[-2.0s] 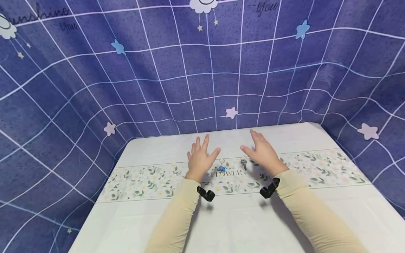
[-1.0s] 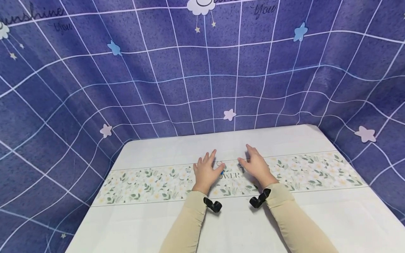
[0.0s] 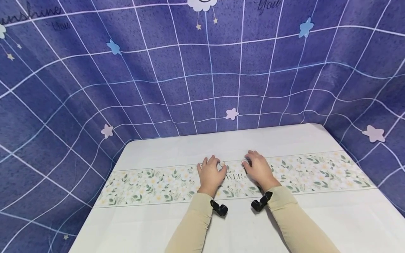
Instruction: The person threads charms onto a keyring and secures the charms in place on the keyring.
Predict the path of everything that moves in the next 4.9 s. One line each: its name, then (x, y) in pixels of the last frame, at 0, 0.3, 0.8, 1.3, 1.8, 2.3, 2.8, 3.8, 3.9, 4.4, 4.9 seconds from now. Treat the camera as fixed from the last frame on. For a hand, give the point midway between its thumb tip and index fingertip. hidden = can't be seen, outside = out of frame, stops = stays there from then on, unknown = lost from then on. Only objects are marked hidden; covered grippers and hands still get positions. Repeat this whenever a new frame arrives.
keyring with blue charm: (221, 166) (221, 165) (221, 165) (223, 166) (224, 166) (222, 171) (220, 169) (223, 159) (224, 158) (227, 155) (228, 157)
small metal key: (245, 162) (245, 163) (245, 163) (245, 164) (245, 163) (245, 165) (244, 165) (240, 149) (240, 149) (236, 146) (235, 146)
left hand: (218, 164) (218, 164) (218, 165) (219, 165) (219, 162) (218, 160) (217, 159) (219, 150) (219, 149) (223, 146) (224, 147)
right hand: (241, 159) (241, 160) (242, 161) (242, 161) (242, 161) (241, 160) (239, 157) (239, 143) (238, 142) (235, 140) (233, 140)

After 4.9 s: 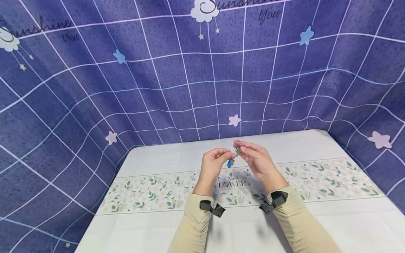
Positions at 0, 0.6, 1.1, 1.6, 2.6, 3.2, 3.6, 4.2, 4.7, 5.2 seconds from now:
right hand: (235, 145) (234, 145) (232, 147) (229, 151) (230, 152) (230, 152) (230, 151) (229, 152) stops

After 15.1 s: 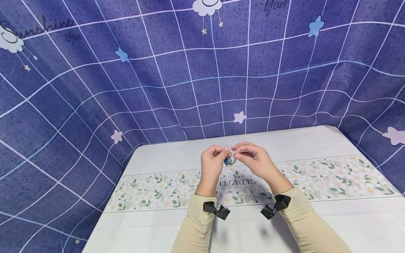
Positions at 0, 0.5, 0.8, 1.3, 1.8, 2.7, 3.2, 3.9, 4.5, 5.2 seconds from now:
right hand: (231, 155) (231, 155) (231, 155) (232, 155) (231, 156) (232, 155) (232, 152) (225, 164) (227, 164) (236, 156)

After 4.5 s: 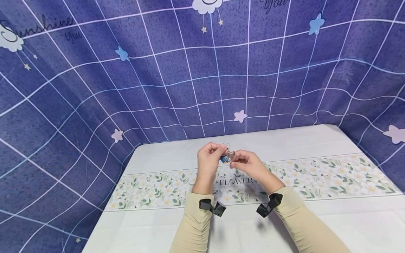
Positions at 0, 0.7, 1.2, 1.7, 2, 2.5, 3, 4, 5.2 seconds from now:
keyring with blue charm: (225, 158) (224, 158) (224, 158) (226, 161) (228, 165) (230, 168) (231, 171) (229, 170) (219, 149)
small metal key: (232, 155) (236, 150) (238, 149) (242, 147) (245, 147) (247, 148) (247, 150) (248, 149) (248, 146)
left hand: (221, 147) (219, 147) (219, 148) (222, 150) (226, 153) (230, 157) (232, 163) (228, 164) (218, 149)
right hand: (228, 163) (237, 155) (241, 152) (246, 147) (249, 145) stops

